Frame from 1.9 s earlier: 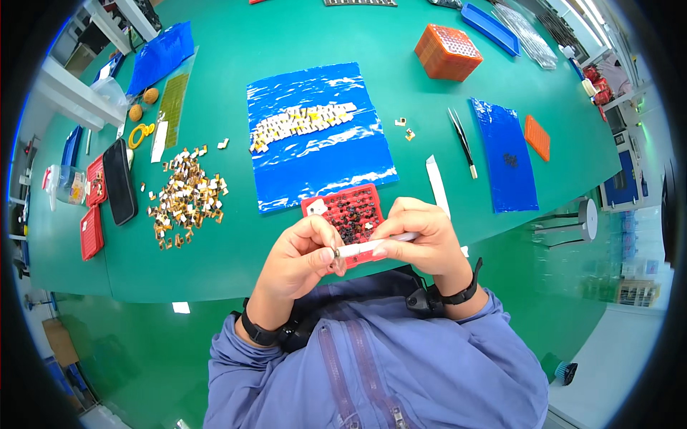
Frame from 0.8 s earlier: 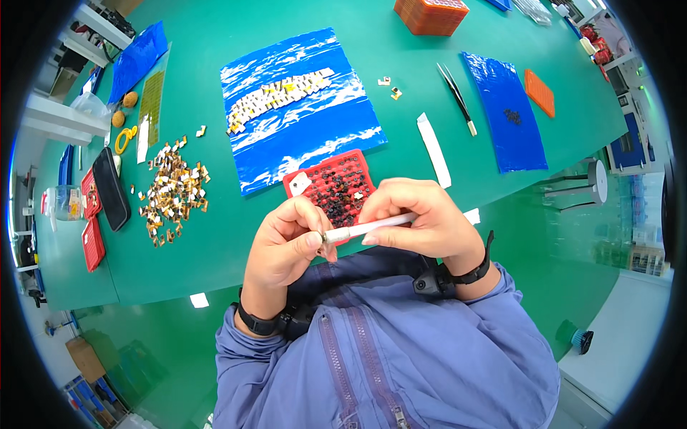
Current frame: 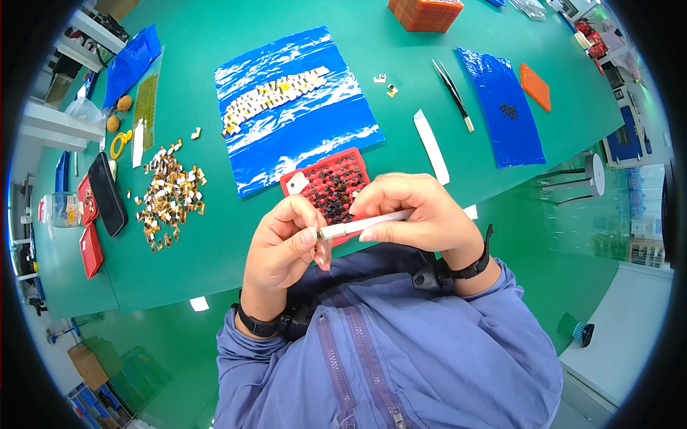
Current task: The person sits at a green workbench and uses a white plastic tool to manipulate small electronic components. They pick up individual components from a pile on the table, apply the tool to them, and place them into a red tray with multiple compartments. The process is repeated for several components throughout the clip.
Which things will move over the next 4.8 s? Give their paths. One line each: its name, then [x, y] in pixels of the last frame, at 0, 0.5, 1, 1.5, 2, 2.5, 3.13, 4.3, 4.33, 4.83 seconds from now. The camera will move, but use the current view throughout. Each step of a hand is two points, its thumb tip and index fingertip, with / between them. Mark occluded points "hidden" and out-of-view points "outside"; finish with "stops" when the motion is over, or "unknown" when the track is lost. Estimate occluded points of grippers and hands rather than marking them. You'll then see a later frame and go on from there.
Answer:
white pen-shaped plastic tool: [365, 223] [371, 200] [381, 179] [380, 180] [379, 189] [377, 190] [377, 192] [380, 185] [382, 186] [386, 199]
small gold and white component: [319, 235] [316, 221] [317, 235] [334, 267] [286, 252] [315, 79] [236, 125] hidden hidden hidden
left hand: [308, 229]/[309, 228] [304, 217]/[305, 217] [311, 235]/[306, 227] [330, 272]/[333, 275] [272, 265]/[279, 255] [313, 77]/[302, 76] [232, 128]/[226, 127] [185, 187]/[175, 182] [184, 186]/[174, 181] [228, 213]/[225, 204]
right hand: [364, 229]/[361, 221] [367, 207]/[365, 196] [375, 185]/[376, 178] [375, 184]/[376, 177] [377, 193]/[373, 184] [376, 195]/[374, 187] [376, 197]/[374, 189] [380, 188]/[378, 180] [380, 188]/[378, 180] [382, 207]/[378, 197]

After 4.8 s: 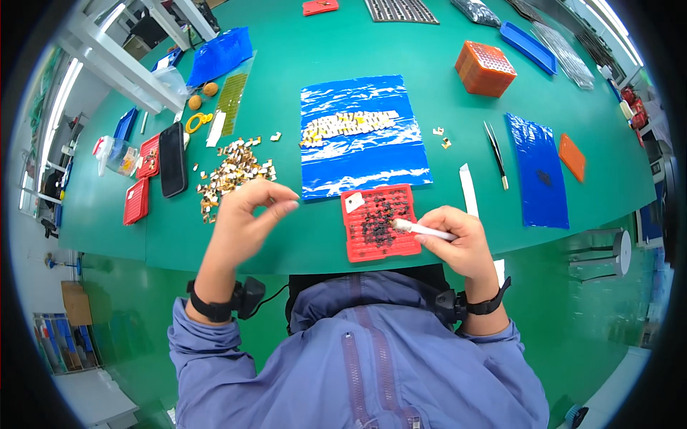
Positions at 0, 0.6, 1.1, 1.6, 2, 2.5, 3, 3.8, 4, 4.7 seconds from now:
white pen-shaped plastic tool: [424, 231] [413, 245] [407, 244] [407, 241] [406, 238] [407, 237] [427, 213] [426, 218] stops
small gold and white component: [297, 201] [377, 243] [369, 246] [369, 243] [368, 241] [370, 240] [379, 246] [389, 255] [393, 261] [386, 262]
left hand: [292, 207]/[292, 198] [370, 240]/[368, 236] [363, 242]/[359, 239] [363, 239]/[360, 238] [363, 237]/[357, 236] [365, 234]/[357, 234] [372, 248]/[369, 240] [381, 263]/[387, 258] [385, 268]/[391, 263] [374, 269]/[382, 262]
right hand: [419, 237]/[418, 227] [411, 246]/[406, 242] [405, 245]/[405, 241] [406, 238]/[404, 239] [406, 238]/[402, 236] [404, 243]/[404, 232] [421, 218]/[424, 210] [422, 223]/[425, 214] stops

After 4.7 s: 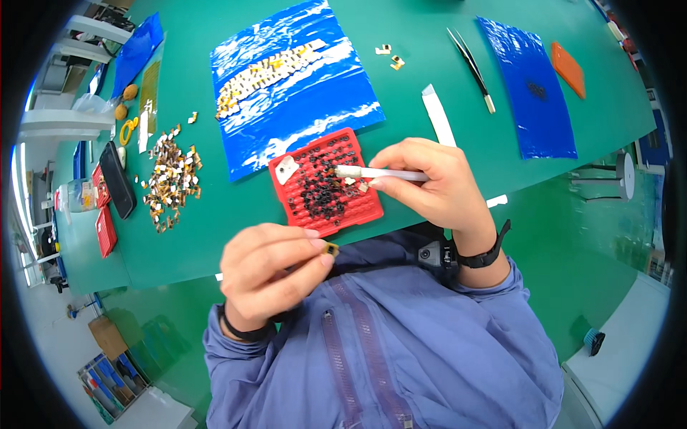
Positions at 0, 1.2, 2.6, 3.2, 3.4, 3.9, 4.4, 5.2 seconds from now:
white pen-shaped plastic tool: [382, 174] [389, 171] [366, 206] [364, 206] [363, 210] [366, 212] [363, 212] [385, 169]
small gold and white component: hidden hidden [314, 212] [312, 216] [312, 218] [315, 220] [314, 221] [288, 193]
left hand: [320, 258]/[322, 253] [172, 119]/[169, 110] [301, 210]/[301, 205] [300, 213]/[301, 209] [300, 215]/[301, 210] [303, 217]/[304, 211] [305, 218]/[306, 211] [275, 190]/[279, 190]
right hand: [378, 182]/[379, 169] [383, 179]/[382, 165] [364, 206]/[356, 200] [358, 214]/[363, 206] [362, 218]/[364, 208] [362, 213]/[358, 205] [360, 211]/[358, 200] [377, 180]/[380, 168]

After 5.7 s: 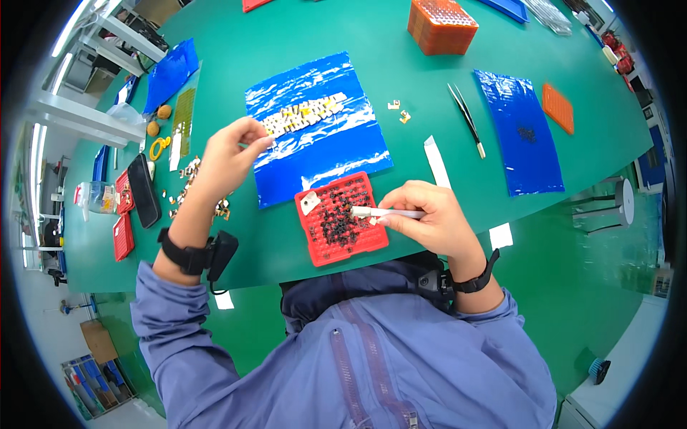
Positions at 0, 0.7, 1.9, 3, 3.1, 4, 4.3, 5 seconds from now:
white pen-shaped plastic tool: [388, 213] [389, 211] [400, 208] [398, 206] [399, 206] [389, 231] [392, 242] [391, 240]
small gold and white component: hidden hidden hidden hidden hidden [348, 241] [352, 255] [351, 249]
left hand: [267, 142]/[261, 142] [278, 136]/[271, 129] [160, 176]/[134, 168] [202, 215]/[193, 215] [200, 214]/[192, 215] [341, 243]/[343, 238] [347, 257]/[347, 252] [347, 250]/[347, 248]
right hand: [383, 221]/[385, 210] [385, 218]/[387, 209] [395, 212]/[397, 202] [395, 211]/[397, 203] [395, 211]/[396, 203] [382, 238]/[381, 225] [390, 253]/[389, 241] [390, 239]/[387, 232]

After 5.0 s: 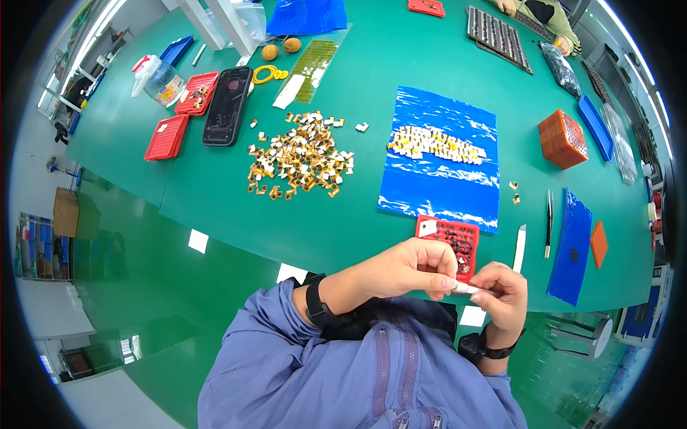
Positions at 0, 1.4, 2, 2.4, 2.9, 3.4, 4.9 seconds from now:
white pen-shaped plastic tool: [473, 290] [476, 286] [485, 268] [481, 272] [479, 275] stops
small gold and white component: [454, 285] [456, 280] [440, 265] [426, 266] [419, 239] [417, 148] hidden
left hand: [453, 285]/[448, 283] [453, 278]/[450, 276] [437, 265]/[435, 256] [414, 271]/[423, 267] [406, 238]/[413, 235] [416, 151]/[411, 144] [378, 211]/[379, 204]
right hand: [474, 289]/[473, 282] [469, 289]/[473, 282] [481, 270]/[483, 265] [478, 273]/[481, 267] [477, 278]/[479, 271] [477, 277]/[478, 272] [469, 280]/[472, 274]

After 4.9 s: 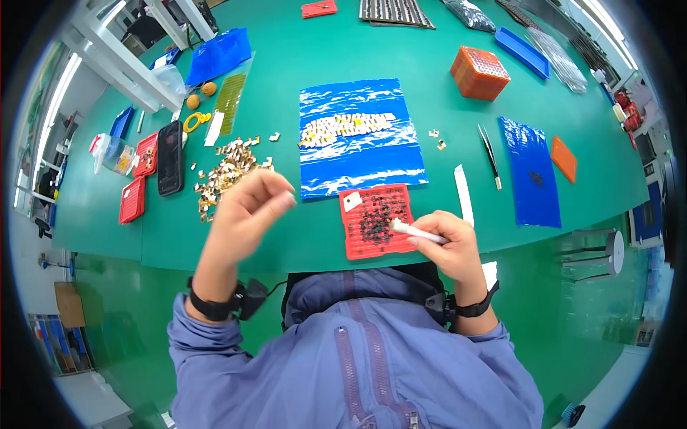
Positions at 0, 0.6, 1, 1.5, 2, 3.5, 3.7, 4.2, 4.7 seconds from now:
white pen-shaped plastic tool: [421, 233] [398, 250] [399, 247] [397, 247] [395, 247] [422, 228] stops
small gold and white component: [293, 194] [363, 248] [362, 248] [362, 244] [361, 243] [326, 223] [331, 166] [336, 135] hidden
left hand: [288, 199]/[288, 193] [355, 239]/[352, 238] [355, 241]/[353, 239] [356, 238]/[354, 234] [355, 237]/[353, 235] [324, 217]/[324, 210] [327, 169]/[321, 164] [336, 136]/[329, 134] [305, 134]/[299, 125]
right hand: [413, 237]/[414, 229] [395, 253]/[390, 249] [395, 253]/[394, 243] [398, 247]/[394, 244] [399, 246]/[393, 244] [418, 230]/[418, 224] [419, 231]/[418, 223] stops

